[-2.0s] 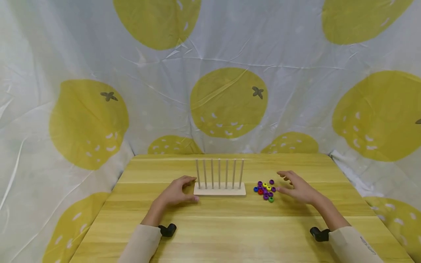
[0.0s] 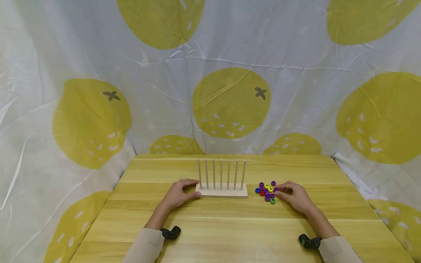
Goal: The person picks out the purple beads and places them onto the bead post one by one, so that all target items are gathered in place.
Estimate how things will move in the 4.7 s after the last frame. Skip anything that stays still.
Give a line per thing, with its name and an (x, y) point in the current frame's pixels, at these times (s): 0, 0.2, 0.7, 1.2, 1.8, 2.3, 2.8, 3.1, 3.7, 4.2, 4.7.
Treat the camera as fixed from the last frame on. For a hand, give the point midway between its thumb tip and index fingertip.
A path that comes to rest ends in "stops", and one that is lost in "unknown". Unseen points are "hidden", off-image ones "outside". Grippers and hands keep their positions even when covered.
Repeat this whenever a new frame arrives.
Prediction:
purple bead: (276, 190) (277, 189) (278, 188) (279, 178) (272, 165) (254, 152) (229, 150) (215, 153) (199, 155) (199, 158) (199, 159)
right hand: (272, 191) (273, 191) (274, 189) (275, 181) (268, 169) (249, 156) (224, 153) (209, 156) (193, 159) (193, 162) (193, 164)

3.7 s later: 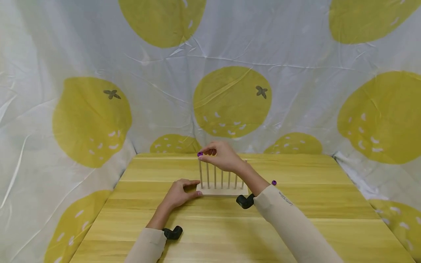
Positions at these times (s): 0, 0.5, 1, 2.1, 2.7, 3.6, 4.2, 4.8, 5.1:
purple bead: (200, 154) (199, 157) (200, 158) (202, 187) stops
right hand: (194, 158) (193, 161) (194, 163) (200, 154) (235, 150) (275, 175) (275, 180) stops

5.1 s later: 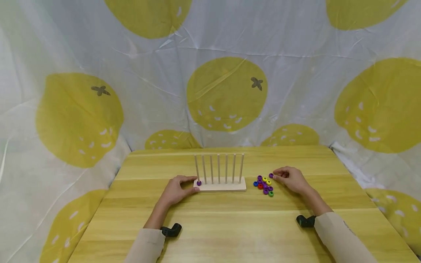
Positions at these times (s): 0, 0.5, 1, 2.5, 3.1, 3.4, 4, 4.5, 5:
purple bead: (271, 175) (271, 174) (271, 174) (262, 155) (250, 147) (242, 147) (222, 150) (206, 150) (198, 149)
right hand: (270, 175) (268, 176) (267, 176) (258, 158) (246, 150) (238, 150) (217, 153) (200, 153) (191, 154)

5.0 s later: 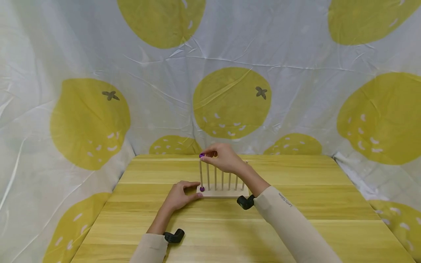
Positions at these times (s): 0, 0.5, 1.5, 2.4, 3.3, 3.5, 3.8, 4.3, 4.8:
purple bead: (202, 155) (199, 159) (201, 187) stops
right hand: (196, 159) (194, 163) (197, 158) (226, 151) (267, 173) (271, 181) (272, 192) (271, 198) (271, 199)

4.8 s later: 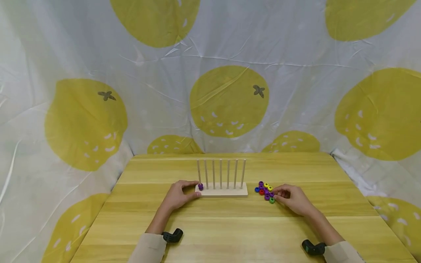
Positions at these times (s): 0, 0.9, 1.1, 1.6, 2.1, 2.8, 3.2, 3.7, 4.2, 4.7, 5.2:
purple bead: (272, 194) (270, 193) (271, 194) (273, 186) (270, 169) (246, 156) (233, 154) (216, 154) (202, 154) (197, 155) (198, 157)
right hand: (270, 196) (268, 196) (269, 196) (270, 189) (266, 172) (242, 159) (228, 157) (211, 157) (197, 158) (192, 159) (192, 161)

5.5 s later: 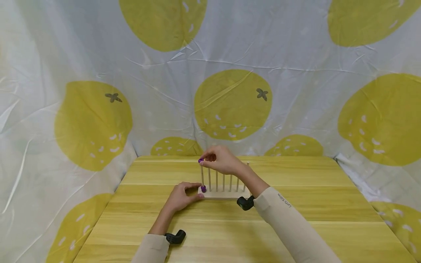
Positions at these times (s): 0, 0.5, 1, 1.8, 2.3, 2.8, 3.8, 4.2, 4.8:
purple bead: (201, 160) (203, 185) stops
right hand: (195, 164) (196, 164) (199, 160) (229, 157) (254, 164) (263, 178) (267, 197) (268, 201) (267, 203)

